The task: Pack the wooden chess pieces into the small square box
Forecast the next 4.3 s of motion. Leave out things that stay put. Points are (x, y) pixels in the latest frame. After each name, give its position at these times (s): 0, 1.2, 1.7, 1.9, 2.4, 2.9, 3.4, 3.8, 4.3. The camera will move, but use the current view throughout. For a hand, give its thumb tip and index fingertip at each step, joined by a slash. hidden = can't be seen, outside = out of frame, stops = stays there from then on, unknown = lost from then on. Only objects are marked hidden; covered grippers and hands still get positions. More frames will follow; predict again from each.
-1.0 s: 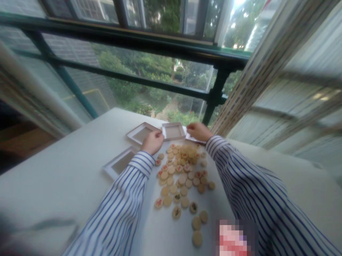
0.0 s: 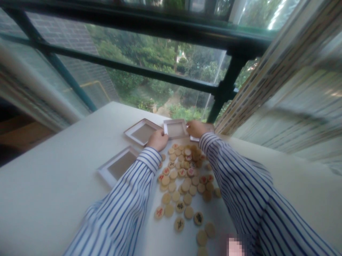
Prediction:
small square white box: (176, 129) (177, 120) (181, 116) (183, 115) (198, 117) (215, 126) (234, 139) (243, 146) (251, 153)
left hand: (167, 135)/(169, 137) (166, 129)/(167, 131) (166, 124)/(167, 119) (168, 124)/(168, 117) (180, 125)/(178, 116) (197, 134)/(194, 124) (214, 146)/(210, 134) (224, 154)/(219, 141) (231, 161)/(226, 147)
right hand: (189, 129)/(186, 128) (194, 122)/(189, 120) (201, 120)/(196, 115) (205, 120)/(199, 116) (221, 123)/(214, 119) (240, 133)/(231, 128) (260, 149)/(250, 143) (271, 160)/(261, 151) (280, 168)/(269, 158)

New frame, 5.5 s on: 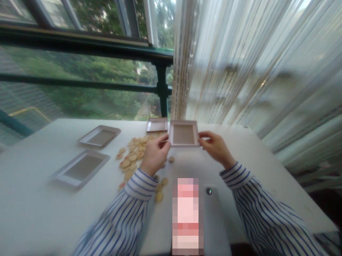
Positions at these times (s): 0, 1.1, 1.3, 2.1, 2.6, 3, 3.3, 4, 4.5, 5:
small square white box: (184, 134) (191, 145) (192, 146) (191, 149) (191, 150) (190, 151) (190, 153) (190, 156) stops
left hand: (172, 143)/(170, 136) (179, 154)/(178, 147) (180, 155)/(178, 148) (180, 161)/(178, 151) (179, 161)/(178, 152) (178, 163)/(177, 153) (179, 164)/(179, 156) (180, 167)/(183, 160) stops
right hand: (200, 141)/(198, 136) (206, 152)/(205, 149) (207, 153)/(205, 150) (206, 157)/(204, 152) (205, 161)/(204, 153) (204, 164)/(202, 154) (205, 165)/(202, 155) (205, 168)/(202, 160) stops

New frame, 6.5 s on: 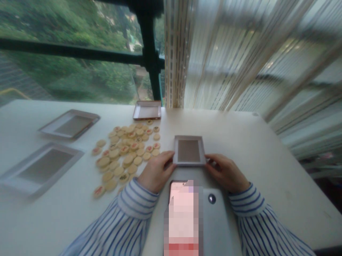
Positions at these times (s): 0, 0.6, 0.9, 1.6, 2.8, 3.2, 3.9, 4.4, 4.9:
left hand: (174, 164)/(178, 155) (161, 150)/(160, 142) (152, 152)/(151, 143) (125, 192)/(127, 186) (124, 208)/(123, 200) (119, 206)/(117, 197) (123, 202)/(118, 194) (126, 201)/(124, 191) (125, 200)/(126, 192)
right hand: (208, 166)/(204, 157) (213, 158)/(210, 158) (212, 158)/(209, 157) (210, 159)/(207, 156) (184, 175)/(180, 171) (154, 189)/(149, 183) (135, 197)/(136, 190) (134, 196)/(136, 191) (132, 194)/(137, 191)

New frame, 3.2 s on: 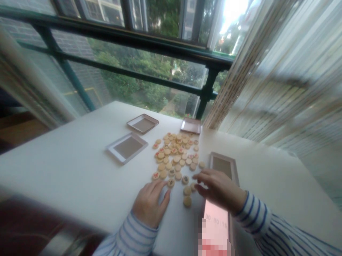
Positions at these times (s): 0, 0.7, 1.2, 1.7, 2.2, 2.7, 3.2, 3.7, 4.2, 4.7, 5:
round wooden chess piece with black character: (170, 183) (170, 183) (171, 183) (171, 182) (172, 183) (182, 178) (198, 172) (214, 169) (220, 166) (224, 164) (226, 168)
left hand: (167, 190)/(167, 183) (170, 189)/(167, 181) (169, 189)/(169, 181) (170, 188)/(169, 183) (170, 188)/(172, 181) (181, 184)/(181, 175) (196, 172)/(195, 165) (211, 167)/(209, 161) (218, 163)/(216, 160) (222, 164)/(219, 164) (222, 168)/(221, 167)
right hand: (198, 186)/(193, 181) (180, 188)/(179, 183) (178, 187)/(178, 185) (176, 185)/(178, 185) (176, 187)/(177, 183) (186, 185)/(186, 179) (200, 179)/(199, 174) (215, 176)/(214, 171) (223, 172)/(220, 168) (234, 171)/(230, 167) (231, 172)/(227, 168)

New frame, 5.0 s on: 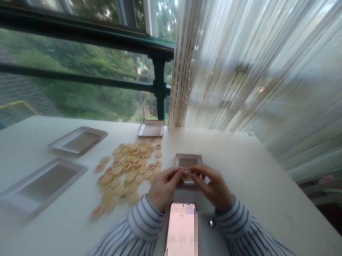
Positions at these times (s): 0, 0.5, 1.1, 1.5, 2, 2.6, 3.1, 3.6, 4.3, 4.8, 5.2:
round wooden chess piece with black character: (186, 174) (183, 171) (184, 172) (186, 173) (187, 175) (186, 176) (190, 173) (201, 169) (199, 175) stops
left hand: (184, 174)/(186, 172) (181, 170)/(183, 168) (182, 172)/(183, 169) (183, 175)/(185, 172) (185, 177)/(186, 172) (184, 177)/(185, 173) (183, 174)/(183, 171) (176, 174)/(176, 170) (175, 176)/(177, 171) stops
right hand: (192, 178)/(189, 173) (187, 174)/(183, 170) (186, 178)/(183, 172) (186, 176)/(186, 174) (190, 173)/(186, 175) (189, 181)/(184, 173) (193, 180)/(189, 174) (204, 174)/(200, 171) (201, 177)/(200, 178) (201, 179)/(201, 179) (201, 179)/(201, 181)

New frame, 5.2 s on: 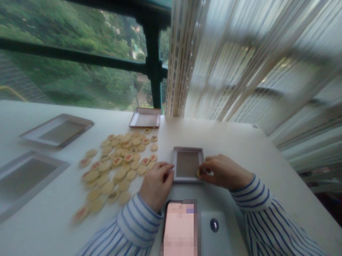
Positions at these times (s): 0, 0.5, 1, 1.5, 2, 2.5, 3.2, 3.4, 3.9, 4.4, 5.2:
left hand: (173, 171)/(176, 167) (173, 171)/(176, 168) (173, 172)/(176, 167) (172, 172)/(175, 167) (173, 172)/(176, 167) (173, 172)/(176, 167) (173, 171)/(176, 168) (173, 172)/(176, 168) (173, 172)/(175, 168) (173, 172)/(176, 168) (157, 158)/(155, 155)
right hand: (202, 175)/(201, 177) (202, 177)/(201, 177) (203, 176)/(200, 178) (204, 176)/(201, 179) (205, 176)/(201, 179) (204, 175)/(201, 179) (208, 170)/(204, 170) (208, 171)/(203, 170) (208, 171)/(203, 171) (207, 171)/(202, 170) (206, 164)/(207, 166)

